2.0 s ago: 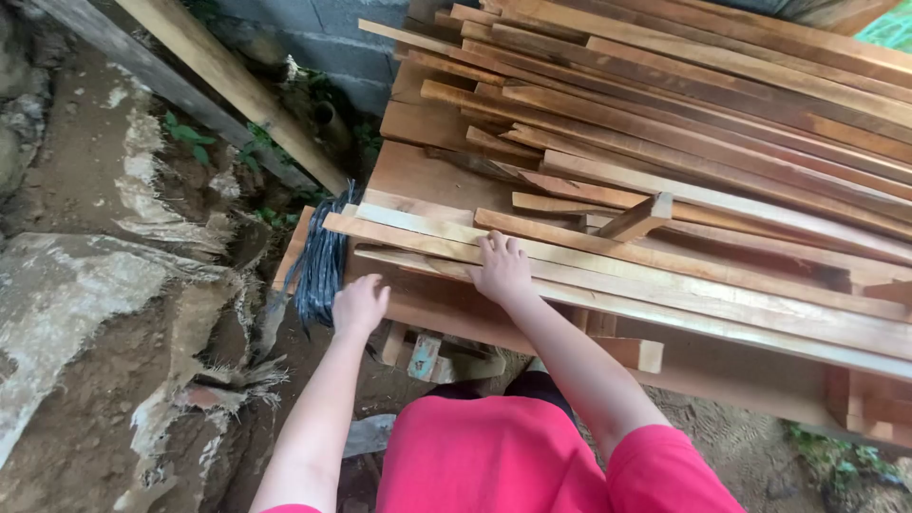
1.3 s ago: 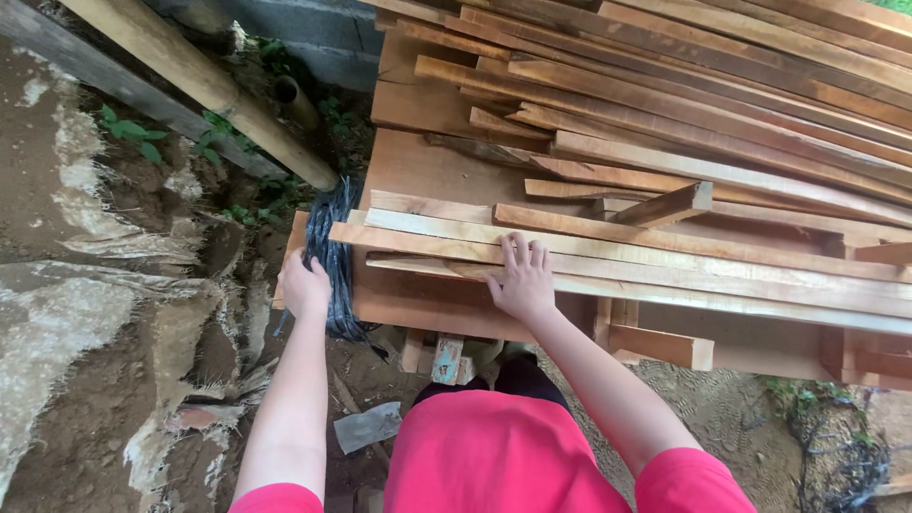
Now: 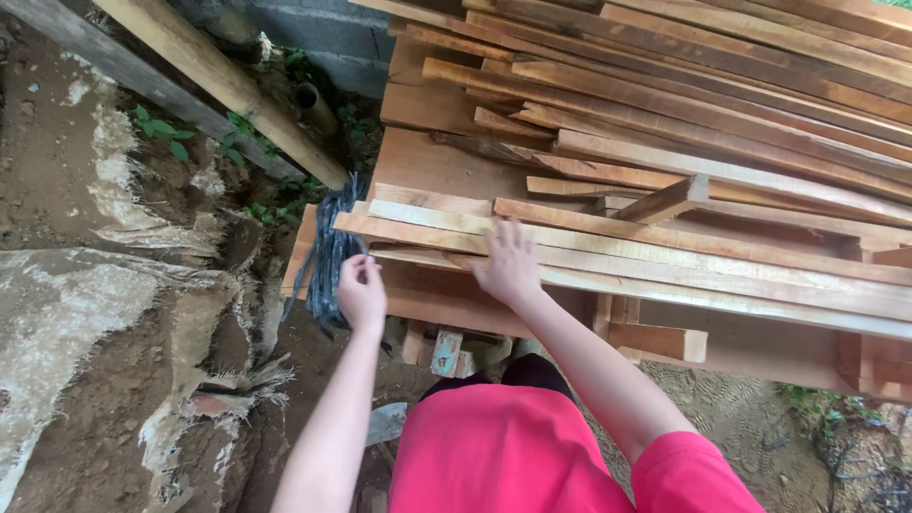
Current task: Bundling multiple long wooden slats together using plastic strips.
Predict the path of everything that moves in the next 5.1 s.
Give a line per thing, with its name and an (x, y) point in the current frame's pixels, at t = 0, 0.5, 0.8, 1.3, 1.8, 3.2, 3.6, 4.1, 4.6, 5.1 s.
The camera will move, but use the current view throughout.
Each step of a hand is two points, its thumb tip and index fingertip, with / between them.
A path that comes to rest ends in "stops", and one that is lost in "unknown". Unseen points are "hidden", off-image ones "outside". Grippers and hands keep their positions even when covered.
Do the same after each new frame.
thin black plastic strip: (362, 251) (504, 205) (521, 207) (539, 205) (493, 238) (546, 198) (570, 199) (564, 204) (524, 203) (530, 212)
left hand: (371, 260)/(368, 256) (530, 270)/(527, 265) (546, 263)/(540, 256) (574, 245)/(572, 245) (514, 240)/(513, 241) (582, 268)/(584, 262) (572, 237)/(572, 240) (572, 241)/(573, 240) (522, 228)/(529, 235) (518, 223)/(521, 215)
right hand: (470, 265)/(485, 230) (511, 213)/(499, 211) (541, 221)/(535, 223) (576, 243)/(551, 228) (525, 250)/(514, 252) (576, 249)/(574, 256) (595, 254)/(591, 258) (574, 262)/(575, 262) (541, 257)/(537, 251) (523, 253)/(521, 252)

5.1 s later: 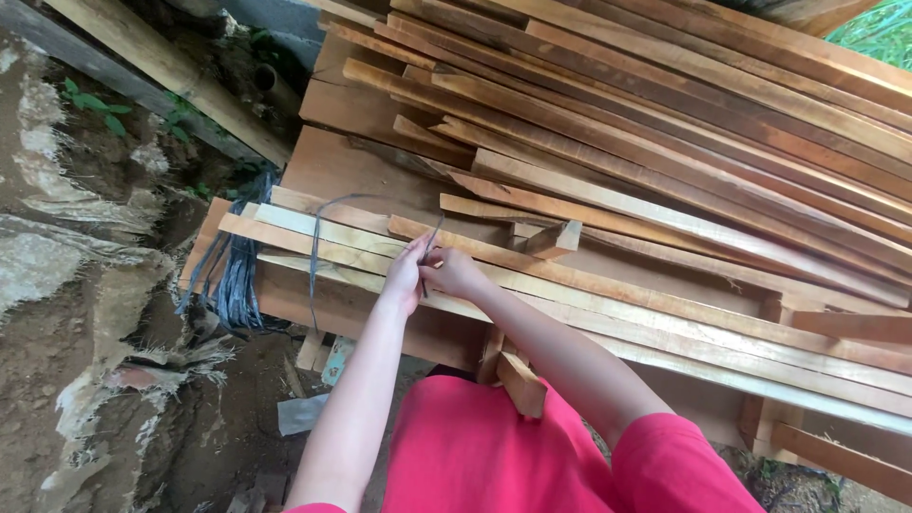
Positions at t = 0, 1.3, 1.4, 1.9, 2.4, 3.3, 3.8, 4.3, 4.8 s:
thin black plastic strip: (433, 231) (404, 229) (418, 237) (454, 239) (468, 243) (505, 238) (457, 266) (500, 251) (494, 252)
left hand: (419, 241)/(427, 232) (387, 207)/(399, 215) (400, 213)/(413, 220) (452, 221)/(459, 232) (449, 209)/(460, 219) (485, 226)/(525, 236) (450, 226)/(462, 235) (497, 251)/(454, 215) (479, 255)/(488, 276)
right hand: (419, 274)/(422, 271) (445, 268)/(451, 239) (435, 272)/(442, 245) (463, 248)/(458, 250) (476, 278)/(471, 268) (511, 242)/(498, 247) (499, 270)/(481, 287) (501, 266)/(502, 289) (511, 262)/(497, 256)

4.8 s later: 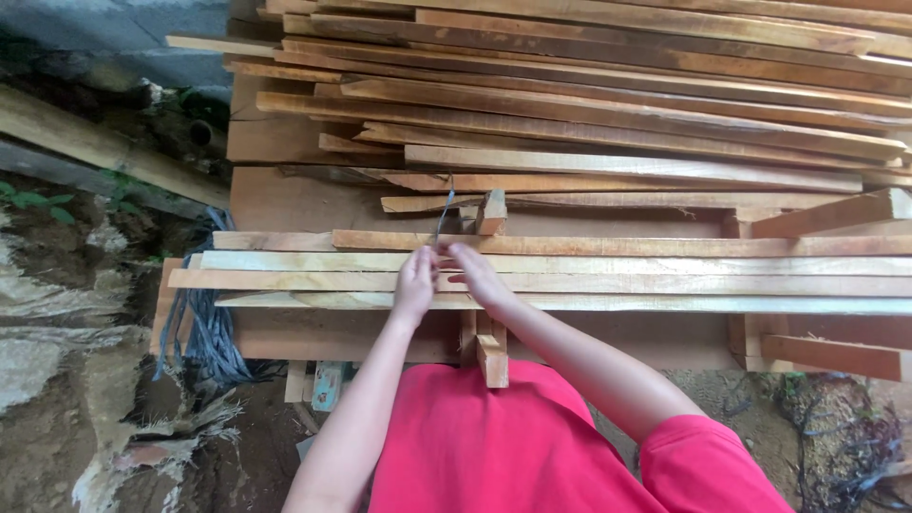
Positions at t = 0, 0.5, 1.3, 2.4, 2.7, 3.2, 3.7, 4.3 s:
thin black plastic strip: (437, 239) (445, 248) (454, 276) (468, 299) (451, 300) (449, 293) (457, 289) (459, 277)
left hand: (424, 246)/(438, 264) (422, 333)/(428, 333) (393, 326)/(397, 329) (415, 330)/(416, 327) (412, 329)/(409, 327) (414, 330)/(402, 333) (419, 323)/(417, 325) (422, 329)/(422, 330)
right hand: (453, 244)/(442, 242) (441, 169)/(422, 178) (422, 220)/(421, 208) (390, 236)/(418, 239) (400, 236)/(402, 237) (447, 294)/(443, 285) (452, 320)/(442, 305) (460, 318)/(455, 312)

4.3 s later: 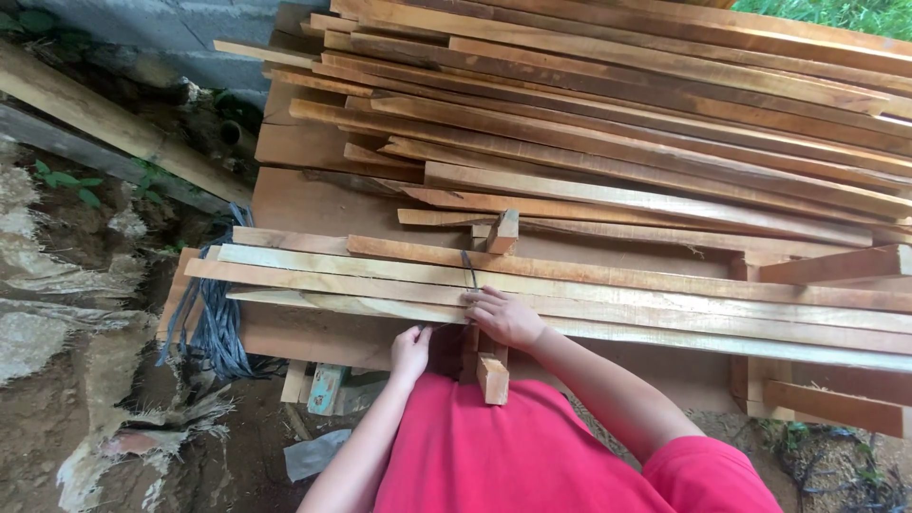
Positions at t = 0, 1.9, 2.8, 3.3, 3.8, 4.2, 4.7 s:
thin black plastic strip: (473, 282) (454, 281) (412, 235) (429, 243) (440, 257) (435, 272) (434, 240)
left hand: (431, 331)/(430, 333) (403, 329)/(417, 316) (451, 328)/(458, 324) (437, 254)/(447, 253) (440, 248)/(451, 250) (435, 244)/(445, 246) (451, 256)/(453, 258)
right hand: (473, 320)/(468, 313) (402, 308)/(396, 298) (441, 241)/(441, 242) (444, 237)/(439, 245) (438, 229)/(428, 232) (443, 246)/(440, 248) (437, 246)/(436, 246)

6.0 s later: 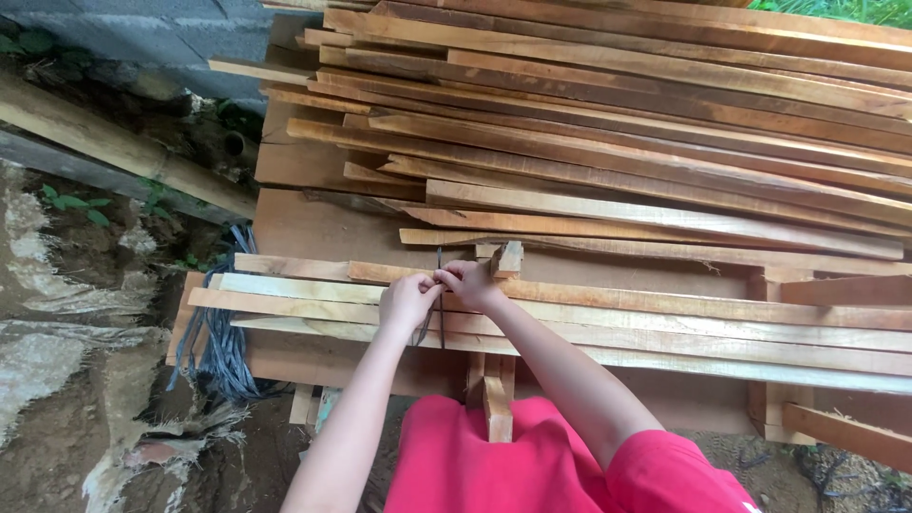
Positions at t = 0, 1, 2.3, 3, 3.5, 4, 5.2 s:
left hand: (442, 292)/(434, 291) (435, 282)/(436, 283) (443, 248)/(444, 249) (435, 280)/(430, 262) (435, 280)/(427, 272) (439, 274)/(438, 276) (441, 274)/(441, 278)
right hand: (437, 275)/(438, 284) (437, 266)/(437, 268) (438, 265)/(443, 278) (440, 261)/(436, 271) (439, 261)/(437, 268) (446, 268)/(443, 259) (444, 253)/(443, 264)

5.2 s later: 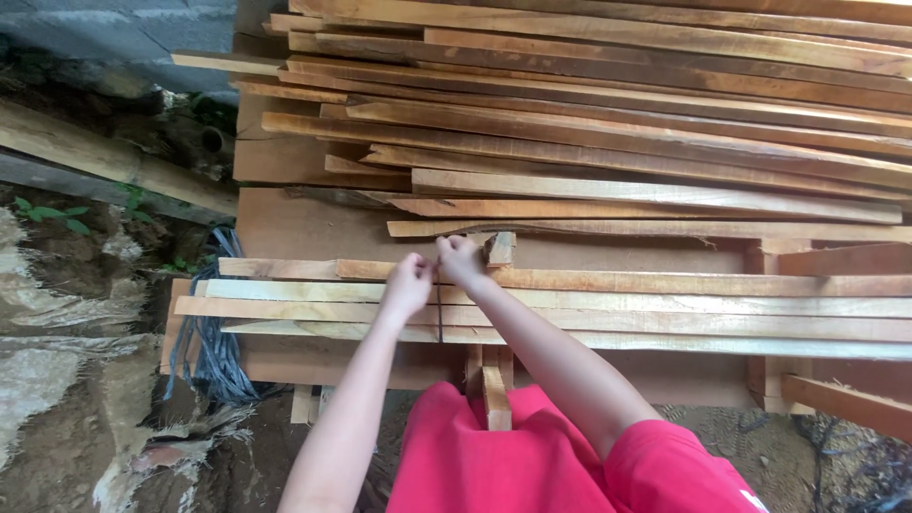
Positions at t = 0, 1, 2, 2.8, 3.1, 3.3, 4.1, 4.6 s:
left hand: (435, 267)/(434, 271) (423, 280)/(436, 292) (419, 249)/(425, 263) (414, 316)/(421, 310) (434, 299)/(428, 278) (436, 289)/(441, 280) (430, 286)/(437, 284) (441, 293)/(444, 289)

